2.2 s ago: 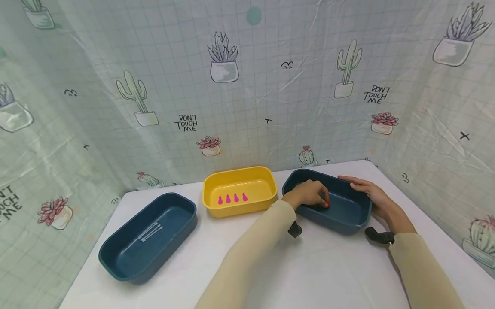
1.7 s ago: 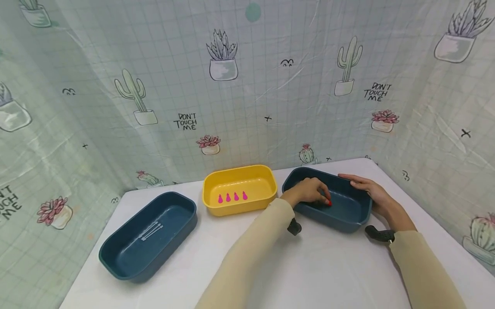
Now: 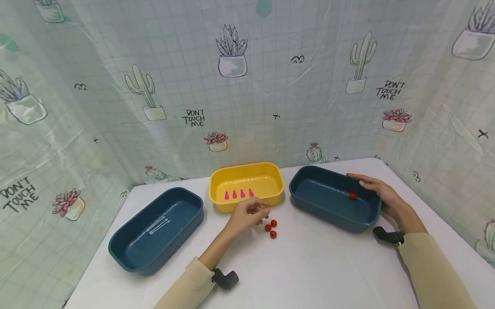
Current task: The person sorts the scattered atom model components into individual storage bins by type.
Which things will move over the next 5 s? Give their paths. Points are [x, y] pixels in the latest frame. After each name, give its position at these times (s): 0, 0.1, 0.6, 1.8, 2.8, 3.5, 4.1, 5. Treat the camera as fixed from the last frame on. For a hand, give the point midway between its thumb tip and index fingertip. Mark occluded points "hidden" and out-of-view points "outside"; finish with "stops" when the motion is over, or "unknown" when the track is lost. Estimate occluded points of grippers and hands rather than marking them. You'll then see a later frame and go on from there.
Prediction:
small red ball: [268, 227] [268, 227] [268, 227] [267, 227] [267, 226] [273, 213] [300, 191] [331, 189]
left hand: [268, 209] [267, 212] [265, 218] [267, 227] [267, 227] [273, 213] [301, 191] [332, 190]

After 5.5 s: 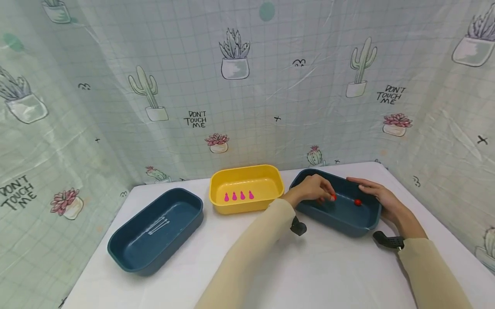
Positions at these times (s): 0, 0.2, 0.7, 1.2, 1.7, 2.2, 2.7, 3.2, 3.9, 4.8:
left hand: [334, 198] [333, 202] [332, 206] [334, 201] [337, 196] [331, 192] [299, 201] [277, 210] [271, 219] [272, 224]

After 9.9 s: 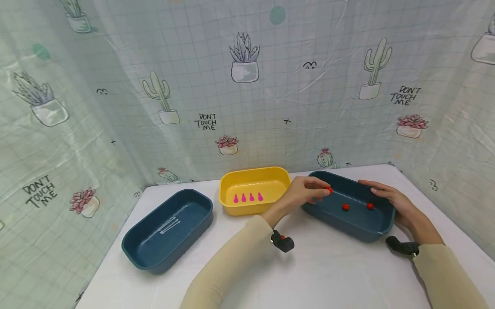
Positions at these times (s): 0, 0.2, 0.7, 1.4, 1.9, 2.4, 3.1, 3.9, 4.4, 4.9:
small red ball: [329, 191] [332, 189] [338, 186] [343, 188] [342, 194] [342, 196] [337, 200] stops
left hand: [329, 190] [332, 189] [339, 187] [344, 189] [343, 195] [343, 197] [338, 200] [342, 193] [338, 188] [324, 188]

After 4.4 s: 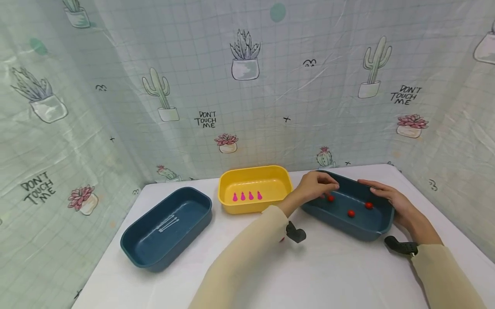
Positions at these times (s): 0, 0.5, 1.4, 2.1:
left hand: [338, 187] [324, 187] [290, 215] [286, 226]

